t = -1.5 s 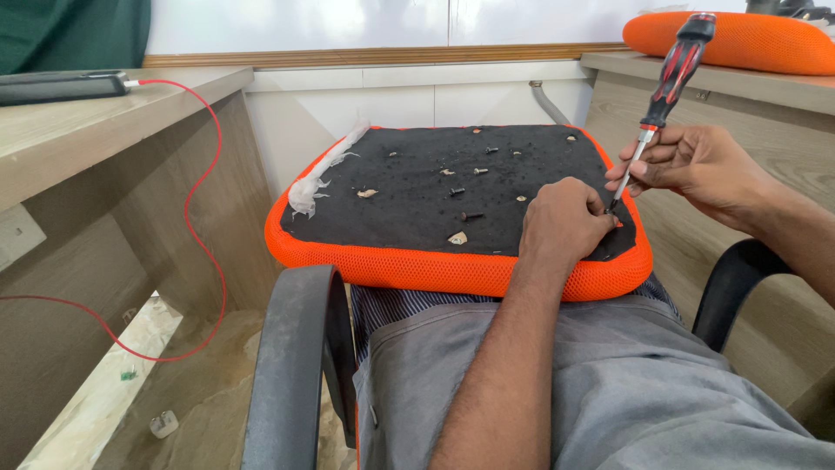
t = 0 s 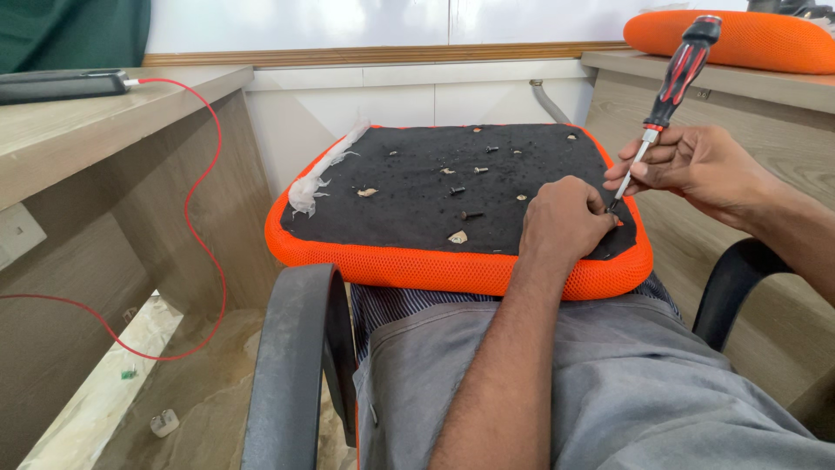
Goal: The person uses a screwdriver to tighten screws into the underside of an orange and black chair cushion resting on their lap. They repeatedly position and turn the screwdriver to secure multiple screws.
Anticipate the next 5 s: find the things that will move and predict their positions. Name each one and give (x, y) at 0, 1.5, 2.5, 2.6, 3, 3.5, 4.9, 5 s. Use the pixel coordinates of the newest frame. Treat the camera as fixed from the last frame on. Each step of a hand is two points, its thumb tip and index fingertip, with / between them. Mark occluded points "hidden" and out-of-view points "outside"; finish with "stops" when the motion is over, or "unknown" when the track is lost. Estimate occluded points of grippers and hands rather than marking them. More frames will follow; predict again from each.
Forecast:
right hand: (637, 168)/(625, 162) (637, 173)/(630, 164) (635, 173)/(630, 170) (631, 175)/(623, 174) (632, 180)/(622, 181) (632, 189)/(626, 180) stops

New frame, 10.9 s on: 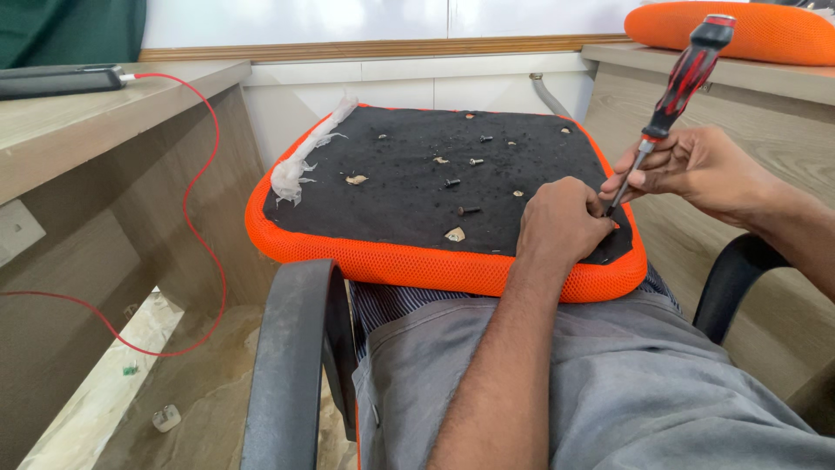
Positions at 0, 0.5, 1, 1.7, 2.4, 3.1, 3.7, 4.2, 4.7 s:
red and black screwdriver: (661, 120) (656, 120) (654, 123) (642, 120) (653, 122) (656, 123) (657, 121) (660, 122) (652, 122)
right hand: (633, 175)/(621, 170) (632, 183)/(620, 175) (633, 176)/(619, 168) (630, 170)/(620, 161) (637, 169)/(627, 161) (636, 174)/(630, 155) (636, 175)/(631, 158) (633, 178)/(624, 161) (633, 175)/(623, 160)

